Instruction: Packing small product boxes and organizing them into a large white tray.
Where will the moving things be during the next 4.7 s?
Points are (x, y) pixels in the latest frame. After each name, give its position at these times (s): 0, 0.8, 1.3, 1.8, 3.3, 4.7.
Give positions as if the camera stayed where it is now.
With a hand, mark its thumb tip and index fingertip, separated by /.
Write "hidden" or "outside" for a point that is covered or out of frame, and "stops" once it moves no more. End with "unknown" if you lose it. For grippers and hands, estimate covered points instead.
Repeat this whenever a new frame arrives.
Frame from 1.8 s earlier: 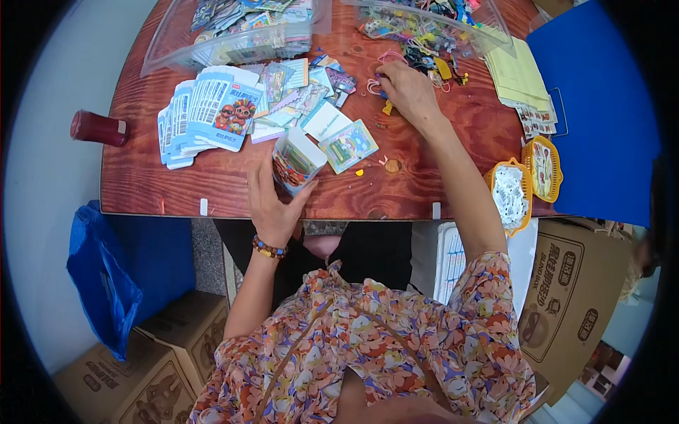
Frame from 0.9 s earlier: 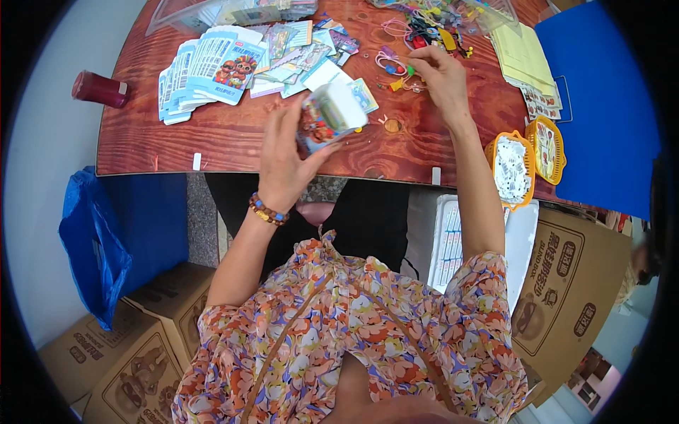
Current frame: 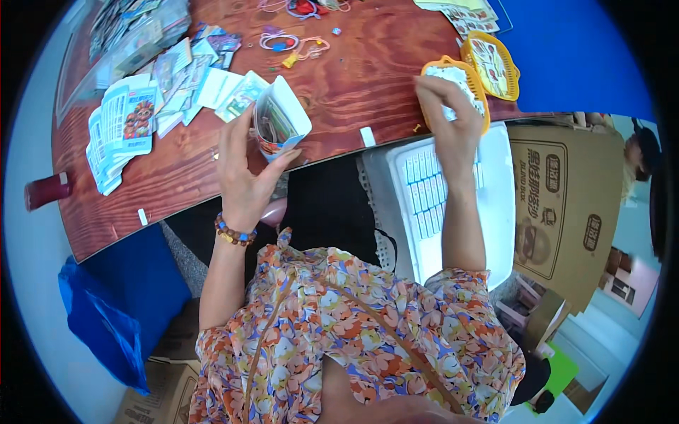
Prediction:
blue cartoon product box: (278, 120) (346, 116) (369, 121) (377, 126) (322, 125) (340, 130)
small white sachet: hidden (467, 91) (468, 106) (467, 99) hidden hidden
small cartoon sticker: hidden hidden hidden hidden (491, 58) (498, 79)
left hand: (294, 155)/(253, 109) (347, 150)/(323, 88) (364, 155)/(347, 93) (367, 157)/(358, 95) (331, 150)/(302, 98) (342, 155)/(316, 101)
right hand: (423, 93)/(420, 81) (475, 91)/(473, 91) (470, 93)/(466, 92) (474, 91)/(469, 86) (489, 60)/(490, 61) (503, 67)/(503, 69)

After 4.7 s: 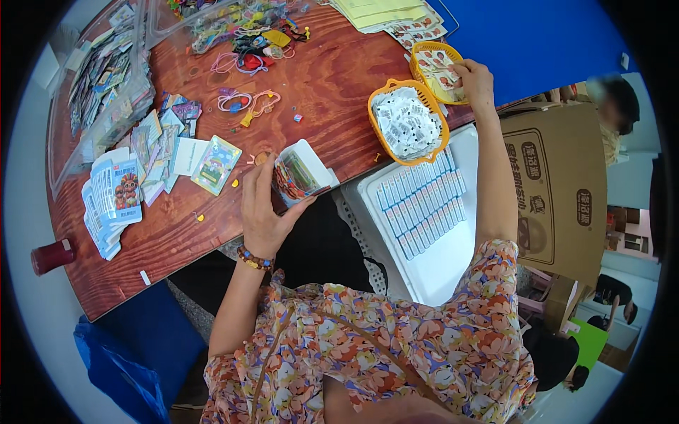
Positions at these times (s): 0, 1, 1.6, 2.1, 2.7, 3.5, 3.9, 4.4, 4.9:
blue cartoon product box: (300, 175) (271, 160) (272, 167) (262, 191) (265, 215) (270, 220) (275, 224) (283, 215) (290, 229)
left hand: (309, 197)/(272, 154) (293, 184)/(242, 154) (269, 192)/(237, 165) (255, 209)/(236, 178) (257, 217)/(244, 190) (258, 219)/(238, 194) (265, 220)/(256, 191) (274, 218)/(262, 186) (284, 223)/(281, 202)
right hand: (453, 66)/(453, 67) (305, 166)/(296, 151) (296, 164)/(287, 143) (281, 180)/(264, 160) (277, 181)/(265, 181) (286, 197)/(266, 192) (291, 206)/(270, 193) (305, 197)/(292, 188) (300, 214)/(287, 194)

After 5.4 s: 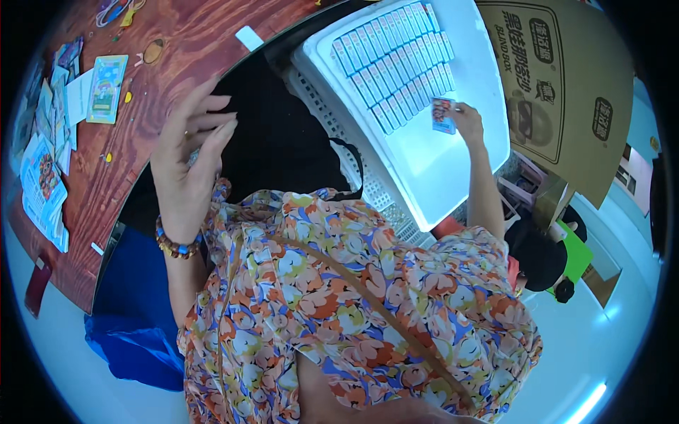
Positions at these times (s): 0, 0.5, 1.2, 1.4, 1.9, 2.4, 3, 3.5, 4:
blue cartoon product box: (443, 116) (452, 80) hidden hidden hidden hidden hidden hidden hidden
blue cartoon product box: (44, 176) (44, 176) (50, 178) (55, 164) (52, 190) (103, 150) (111, 127) (134, 140) (146, 153)
left hand: (226, 126)/(214, 79) (219, 127)/(210, 87) (69, 172)/(45, 187) (74, 165)/(44, 190) (53, 211)/(49, 225) (137, 163)/(69, 171) (145, 133)/(93, 141) (133, 155)/(102, 136) (150, 157)/(112, 137)
right hand: (448, 111)/(452, 107) (451, 70)/(452, 70) (456, 46)/(460, 31) (387, 28)/(380, 5) (158, 104)/(131, 108) (92, 127)/(87, 119) (130, 116)/(111, 92) (131, 104)/(114, 94) (142, 118)/(118, 106)

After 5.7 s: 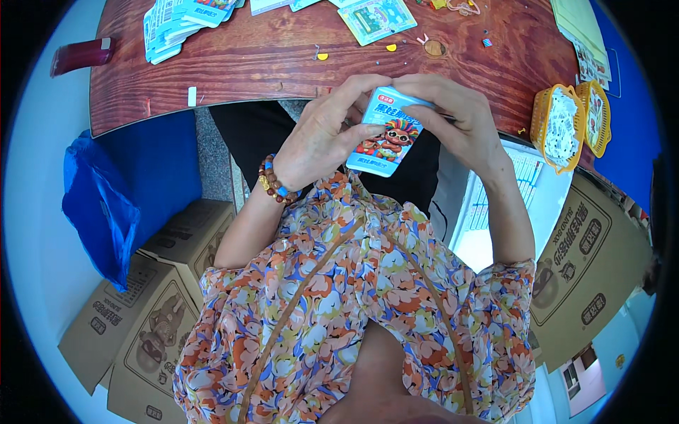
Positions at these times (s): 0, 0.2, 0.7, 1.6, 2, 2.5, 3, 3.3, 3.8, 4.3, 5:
blue cartoon product box: (387, 131) (388, 132) (387, 128) (392, 139) (389, 138) (345, 90) (337, 53) (339, 46) (354, 38) (368, 35) (349, 40)
green illustrated card packet: (378, 18) (378, 18) (378, 18) (378, 18) (378, 18) (378, 18) (382, 19) (428, 3) (432, 27) hidden hidden
left hand: (381, 130)/(387, 78) (381, 133)/(379, 68) (379, 127)/(385, 75) (383, 130)/(386, 96) (380, 123)/(389, 92) (386, 107)/(331, 33) (347, 86)/(306, 30) (345, 81)/(310, 25) (354, 70)/(330, 10) (358, 70)/(341, 5) (348, 75)/(317, 16)
right hand: (412, 111)/(398, 90) (405, 112)/(392, 90) (408, 112)/(397, 89) (414, 116)/(404, 100) (416, 117)/(406, 96) (385, 76)/(366, 66) (385, 20)/(411, 10) (453, 13)/(457, 2) (479, 45)/(482, 32) (422, 39)/(414, 14) (469, 3)/outside

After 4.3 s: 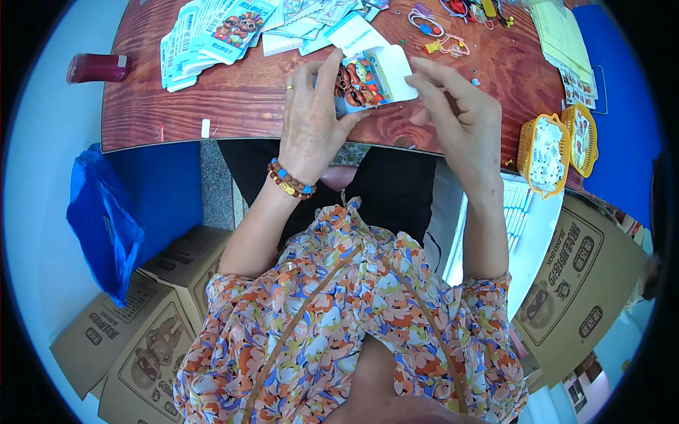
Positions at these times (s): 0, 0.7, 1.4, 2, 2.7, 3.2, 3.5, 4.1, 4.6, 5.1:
blue cartoon product box: (367, 81) (350, 84) (382, 81) (386, 82) (377, 86) (401, 97) (410, 105) (436, 121) (482, 141) (476, 138)
yellow charm with pink cord: (446, 46) (439, 47) (420, 73) (409, 89) hidden hidden hidden hidden hidden hidden
small white sachet: hidden hidden hidden hidden hidden hidden hidden (556, 150) (512, 146) hidden
left hand: (358, 113)/(343, 53) (349, 117)/(322, 62) (366, 111)/(352, 54) (373, 113)/(359, 56) (370, 117)/(351, 60) (391, 129)/(379, 69) (404, 142)/(391, 79) (424, 154)/(429, 90) (454, 160)/(476, 111) (452, 162)/(466, 108)
right hand: (414, 86)/(407, 62) (459, 42)/(464, 38) (444, 66)/(440, 63) (424, 67)/(421, 62) (476, 85)/(480, 74) (439, 105)/(441, 88) (549, 144)/(550, 138) (559, 152)/(560, 155) (523, 150)/(522, 146) (549, 162)/(552, 154)

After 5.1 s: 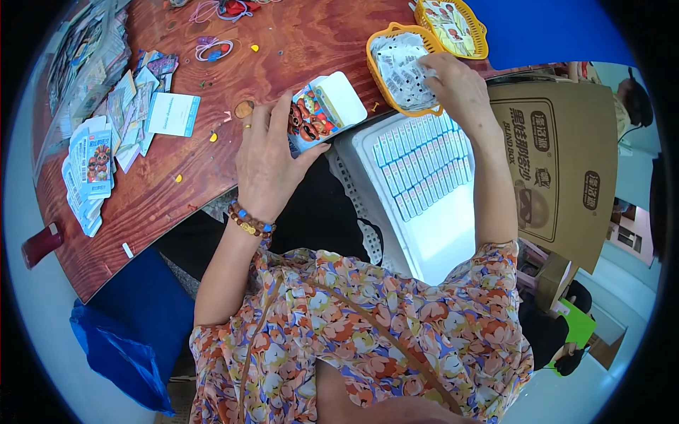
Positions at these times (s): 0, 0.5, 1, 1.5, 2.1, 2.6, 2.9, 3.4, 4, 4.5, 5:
blue cartoon product box: (321, 111) (319, 111) (315, 112) (318, 111) (333, 108) (327, 106) (316, 111) (303, 114) (279, 106) (260, 106) (263, 108)
small cartoon sticker: hidden hidden hidden hidden hidden hidden (448, 31) (456, 31) (309, 90) hidden hidden
left hand: (317, 148)/(288, 94) (316, 148)/(286, 93) (313, 148)/(283, 93) (315, 146)/(285, 90) (326, 143)/(302, 86) (322, 140)/(294, 87) (316, 145)/(286, 92) (306, 148)/(272, 96) (286, 140)/(243, 98) (278, 134)/(226, 100) (266, 128)/(234, 100)
right hand: (430, 71)/(429, 62) (432, 68)/(434, 67) (415, 67)/(415, 66) (413, 65)/(410, 66) (431, 55)/(430, 52) (384, 66)/(375, 52) (449, 33)/(465, 33) (462, 31)/(466, 32) (314, 74)/(306, 66) (305, 101)/(296, 85) (282, 110)/(274, 83)

